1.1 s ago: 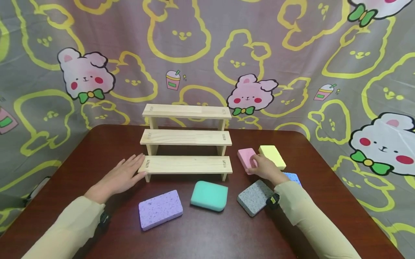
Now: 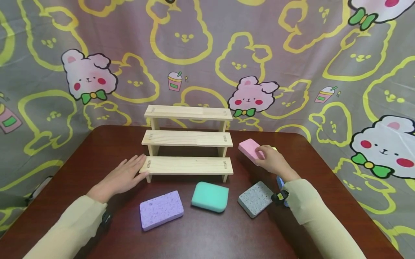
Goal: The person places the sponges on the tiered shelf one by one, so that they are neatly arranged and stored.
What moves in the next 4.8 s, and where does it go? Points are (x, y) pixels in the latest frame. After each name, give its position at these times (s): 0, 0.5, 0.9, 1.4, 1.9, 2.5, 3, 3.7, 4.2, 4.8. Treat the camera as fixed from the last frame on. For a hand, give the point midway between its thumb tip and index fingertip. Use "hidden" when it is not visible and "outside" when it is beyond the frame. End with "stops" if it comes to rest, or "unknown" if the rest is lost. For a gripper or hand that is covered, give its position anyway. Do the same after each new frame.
pink sponge: (252, 151) (256, 127) (245, 112) (222, 105) (202, 103) (182, 108) (172, 111) (168, 109) stops
right hand: (256, 156) (261, 132) (250, 118) (227, 111) (207, 109) (187, 114) (177, 117) (175, 113) stops

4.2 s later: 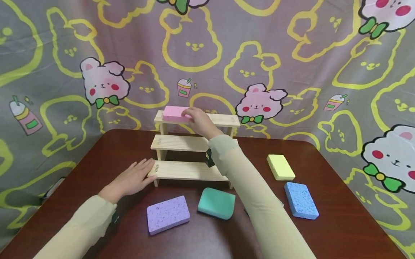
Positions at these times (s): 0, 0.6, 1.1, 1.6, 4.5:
right hand: (186, 118) (185, 116) (194, 109) (222, 107) (278, 173)

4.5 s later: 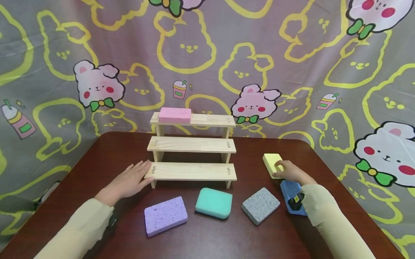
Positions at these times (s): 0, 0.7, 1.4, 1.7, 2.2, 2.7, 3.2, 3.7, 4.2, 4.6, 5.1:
yellow sponge: (274, 165) (272, 166) (274, 162) (273, 153) (265, 133) (246, 122) (233, 120) (221, 121) (214, 121) (213, 117) (212, 116)
right hand: (274, 172) (274, 174) (279, 166) (279, 157) (271, 139) (252, 128) (239, 126) (227, 127) (220, 125) (220, 120) (219, 120)

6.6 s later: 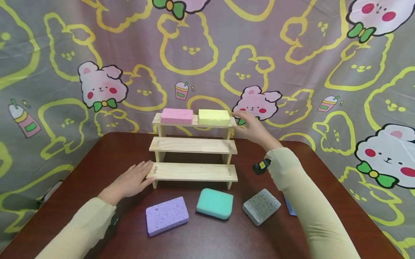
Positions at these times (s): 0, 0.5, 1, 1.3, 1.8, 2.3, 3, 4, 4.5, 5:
gray speckled sponge: (261, 206) (261, 206) (261, 206) (261, 206) (261, 206) (261, 206) (261, 208) (257, 206) (253, 200) (235, 189)
right hand: (232, 121) (244, 128) (254, 142) (257, 154) (257, 175) (258, 198) (260, 208) (260, 206) (256, 200) (240, 188)

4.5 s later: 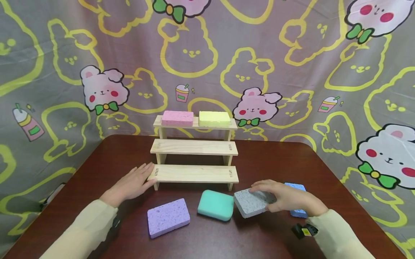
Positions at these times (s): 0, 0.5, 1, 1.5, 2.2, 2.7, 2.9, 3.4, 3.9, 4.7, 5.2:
gray speckled sponge: (254, 201) (236, 190) (222, 171) (204, 161) (185, 147) (178, 140) (178, 141) stops
right hand: (257, 201) (241, 189) (226, 173) (207, 164) (188, 148) (181, 142) (179, 142) (179, 143) (177, 144) (178, 144) (187, 142)

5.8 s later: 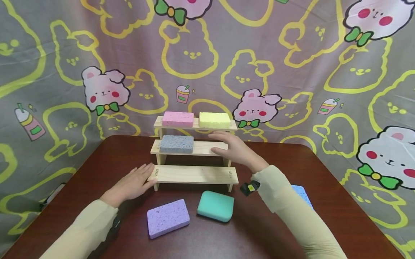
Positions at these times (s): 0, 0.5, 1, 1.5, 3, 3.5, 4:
blue sponge: (303, 196) (303, 196) (303, 196) (303, 196) (298, 201) (297, 196) (292, 187)
right hand: (209, 143) (232, 146) (257, 151) (274, 169) (290, 197) (294, 194) (291, 187)

